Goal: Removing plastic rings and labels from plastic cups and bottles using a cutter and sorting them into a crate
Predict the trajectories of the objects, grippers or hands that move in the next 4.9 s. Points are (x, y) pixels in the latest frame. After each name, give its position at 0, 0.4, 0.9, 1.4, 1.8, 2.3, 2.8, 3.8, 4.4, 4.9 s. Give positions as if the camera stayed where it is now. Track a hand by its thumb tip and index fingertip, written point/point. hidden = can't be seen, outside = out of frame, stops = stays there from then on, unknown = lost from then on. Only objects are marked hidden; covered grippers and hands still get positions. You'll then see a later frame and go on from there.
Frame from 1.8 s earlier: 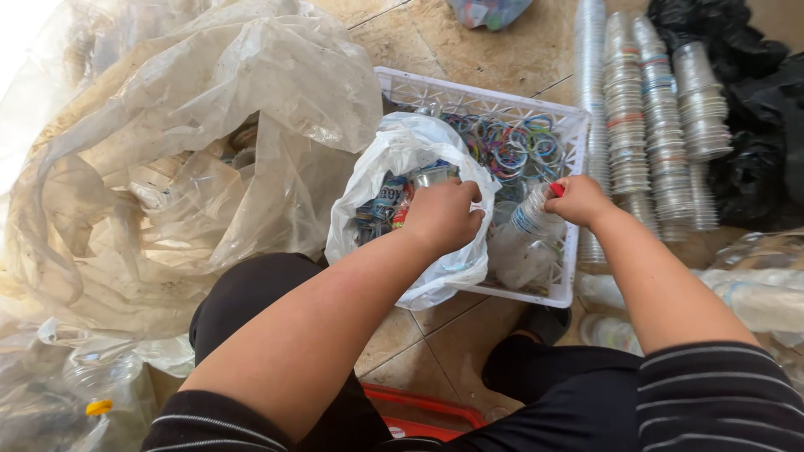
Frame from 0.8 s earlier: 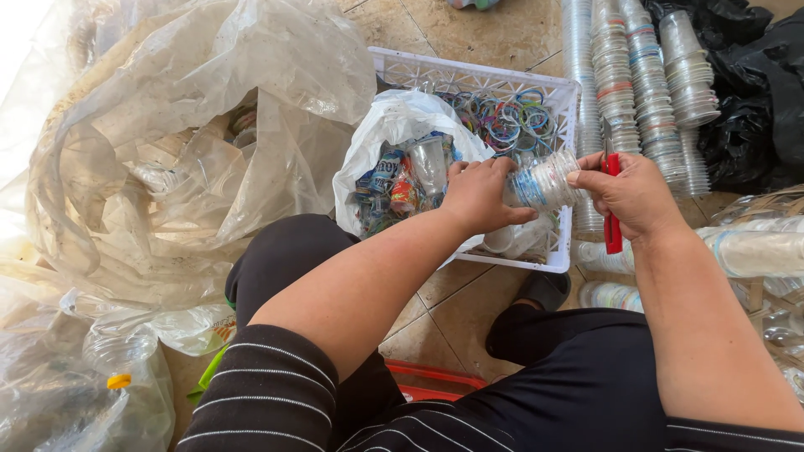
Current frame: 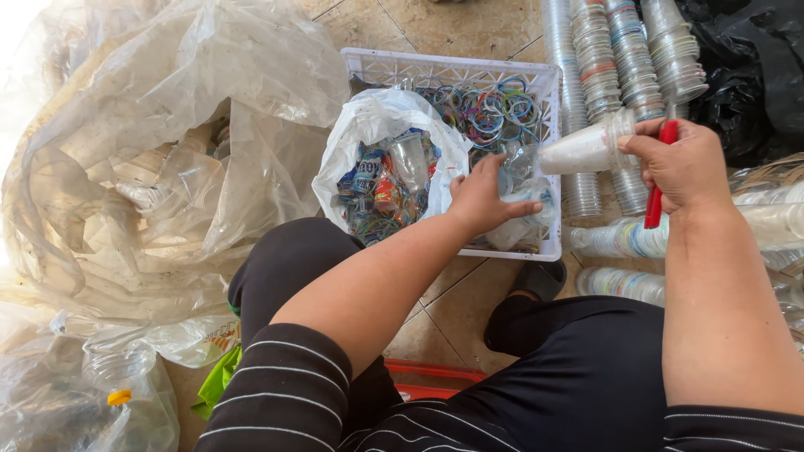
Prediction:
red box cutter: (662, 169) (619, 185) (607, 185) (633, 178) (607, 192) (584, 182) (580, 180) (548, 196) (499, 215) (459, 192)
clear plastic cup with red marks: (585, 147) (541, 162) (527, 168) (509, 163) (505, 169) (508, 170) (510, 168) (467, 212) (429, 200) (408, 210)
left hand: (538, 211)/(500, 155) (511, 192)/(495, 150) (490, 186)/(480, 164) (477, 177)/(463, 161) (468, 180)/(462, 162) (478, 179)/(465, 165) (476, 178)/(465, 163) (469, 179)/(483, 164) (424, 154)/(425, 163) (401, 155)/(414, 168)
right hand: (627, 142)/(636, 136) (592, 153)/(598, 144) (579, 159)/(580, 151) (614, 143)/(612, 141) (573, 157)/(576, 160) (552, 163)/(554, 166) (552, 158)/(550, 161) (504, 204)/(505, 191) (470, 172)/(458, 140) (444, 191)/(428, 164)

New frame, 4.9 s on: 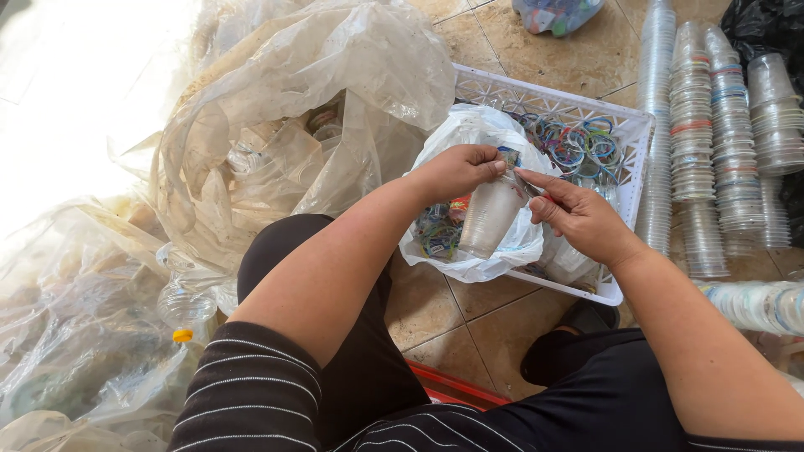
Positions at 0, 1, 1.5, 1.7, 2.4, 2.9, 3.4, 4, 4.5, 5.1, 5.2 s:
red box cutter: (548, 205) (550, 189) (558, 217) (545, 211) (562, 215) (558, 214) (536, 195) (541, 182) (575, 193) (565, 211) (563, 212)
clear plastic cup with red marks: (492, 213) (482, 199) (483, 203) (480, 208) (494, 194) (492, 205) (488, 200) (496, 193) (489, 196) (484, 188) (485, 188)
left hand: (499, 161)/(505, 176) (483, 162)/(482, 167) (484, 157)/(484, 168) (485, 166)/(486, 177) (485, 147)/(494, 154) (498, 173)/(500, 165) (494, 168)/(498, 168) (496, 157)/(501, 158) (485, 167)/(491, 167) (463, 148)/(483, 143) (463, 149)/(486, 142)
right hand: (534, 201)/(522, 174) (530, 172)/(525, 157) (534, 178)/(519, 153) (521, 194)/(508, 168) (546, 180)/(528, 156) (541, 185)/(521, 170) (519, 198)/(513, 160) (516, 176)/(512, 148) (559, 163)/(553, 140) (552, 178)/(535, 145) (550, 181)/(532, 147)

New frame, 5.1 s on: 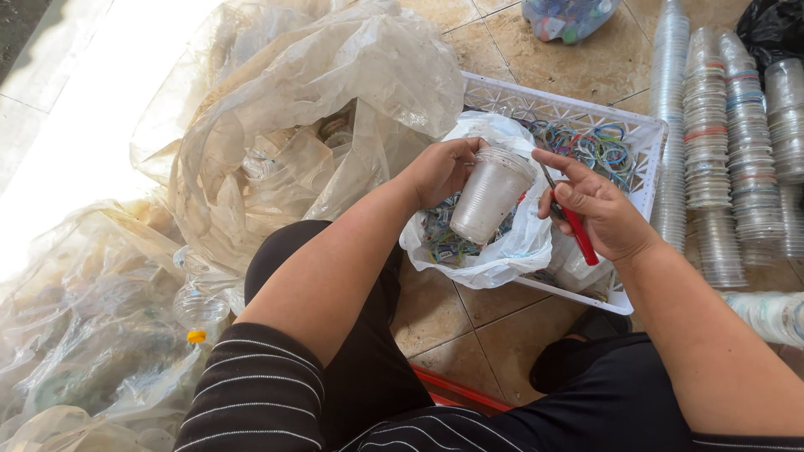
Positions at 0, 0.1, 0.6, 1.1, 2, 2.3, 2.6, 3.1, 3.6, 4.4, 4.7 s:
red box cutter: (572, 218) (570, 220) (571, 222) (558, 207) (550, 199) (545, 196) (538, 197) (531, 202) stops
clear plastic cup with red marks: (491, 195) (491, 195) (491, 196) (496, 212) (493, 207) (491, 205) (487, 209) (480, 212) stops
left hand: (470, 156)/(490, 151) (470, 156)/(493, 150) (492, 185)/(516, 152) (505, 186)/(500, 180) (503, 182)/(504, 174) (503, 181)/(502, 172) (495, 188)/(494, 180) stops
right hand: (558, 186)/(541, 153) (556, 189)/(538, 155) (556, 192)/(534, 175) (535, 199)/(523, 165) (524, 192)/(517, 170) (518, 189)/(515, 169) (516, 191)/(511, 171) (513, 207)/(507, 176) (517, 206)/(513, 169) (514, 208)/(508, 174) (513, 206)/(507, 175)

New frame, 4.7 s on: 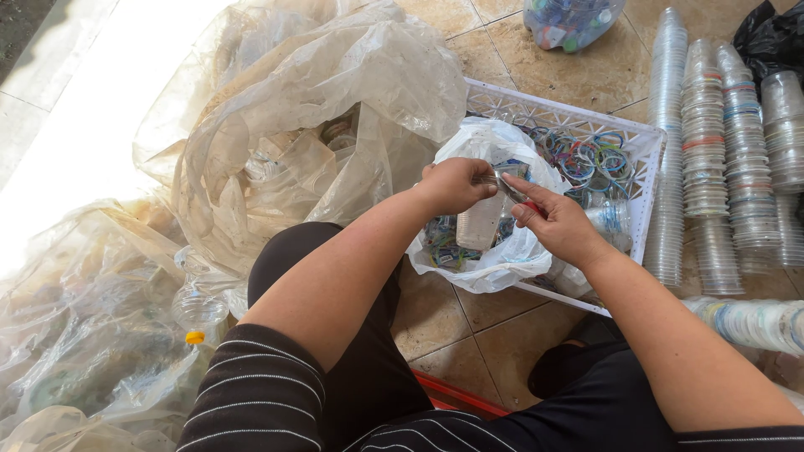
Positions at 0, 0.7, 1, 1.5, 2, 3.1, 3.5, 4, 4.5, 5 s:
red box cutter: (531, 203) (532, 205) (530, 202) (527, 203) (525, 203) (564, 221) (555, 229) (540, 201) (573, 222) (544, 203)
clear plastic cup with red marks: (480, 213) (481, 215) (480, 218) (479, 216) (481, 217) (499, 213) (492, 217) (489, 213) (497, 207) (492, 216)
right hand: (514, 207)/(507, 177) (514, 207)/(507, 178) (516, 205)/(508, 177) (517, 210)/(507, 179) (511, 203)/(503, 181) (552, 177)/(546, 158) (530, 200)/(517, 175) (523, 194)/(515, 174) (557, 185)/(543, 160) (526, 200)/(517, 178)

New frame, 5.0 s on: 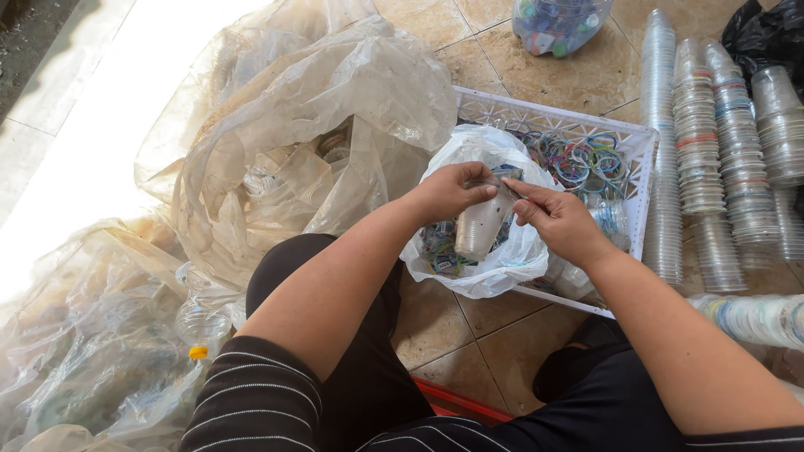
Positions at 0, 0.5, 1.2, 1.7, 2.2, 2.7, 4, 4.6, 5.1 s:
red box cutter: (534, 206) (560, 231) (547, 202) (527, 200) (565, 229) (566, 236) (740, 275) (671, 285) (656, 288)
clear plastic cup with red marks: (484, 220) (491, 211) (490, 213) (486, 216) (490, 178) (493, 173) (680, 234) (651, 299) (642, 295)
left hand: (495, 191)/(492, 188) (491, 176)/(496, 179) (490, 175)/(495, 177) (490, 185)/(486, 181) (490, 198)/(488, 187) (502, 199)/(502, 192) (580, 204)/(543, 174) (579, 197)/(543, 171) (576, 192)/(542, 168)
right hand: (516, 203)/(507, 181) (537, 199)/(525, 167) (531, 206)/(520, 175) (512, 200)/(502, 179) (531, 191)/(532, 188) (531, 212)/(545, 197) (705, 234)/(728, 230) (656, 296)/(673, 292) (650, 296)/(654, 296)

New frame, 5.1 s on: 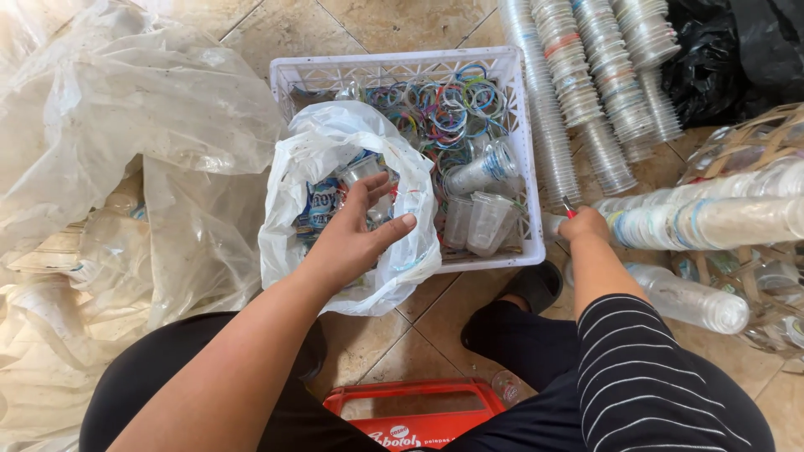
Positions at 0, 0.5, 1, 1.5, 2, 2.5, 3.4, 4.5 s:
red box cutter: (572, 215) (571, 195) (526, 202) (506, 270) (446, 261) (434, 236) (424, 237) (456, 243)
clear ribbed plastic cup: (491, 223) (491, 223) (497, 219) (457, 246) (400, 239) (397, 239) (397, 234) (377, 215)
left hand: (419, 217)/(386, 177) (417, 226)/(384, 181) (412, 226)/(389, 186) (403, 259)/(415, 230) (374, 237)/(380, 230) (377, 228)/(382, 226) (374, 218)/(384, 218) (335, 202)/(346, 203)
right hand: (567, 226)/(572, 222) (563, 199)/(571, 196) (503, 215)/(504, 203) (495, 258)/(478, 235) (430, 245)/(410, 205) (422, 243)/(402, 209) (407, 238)/(388, 210) (414, 208)/(397, 173)

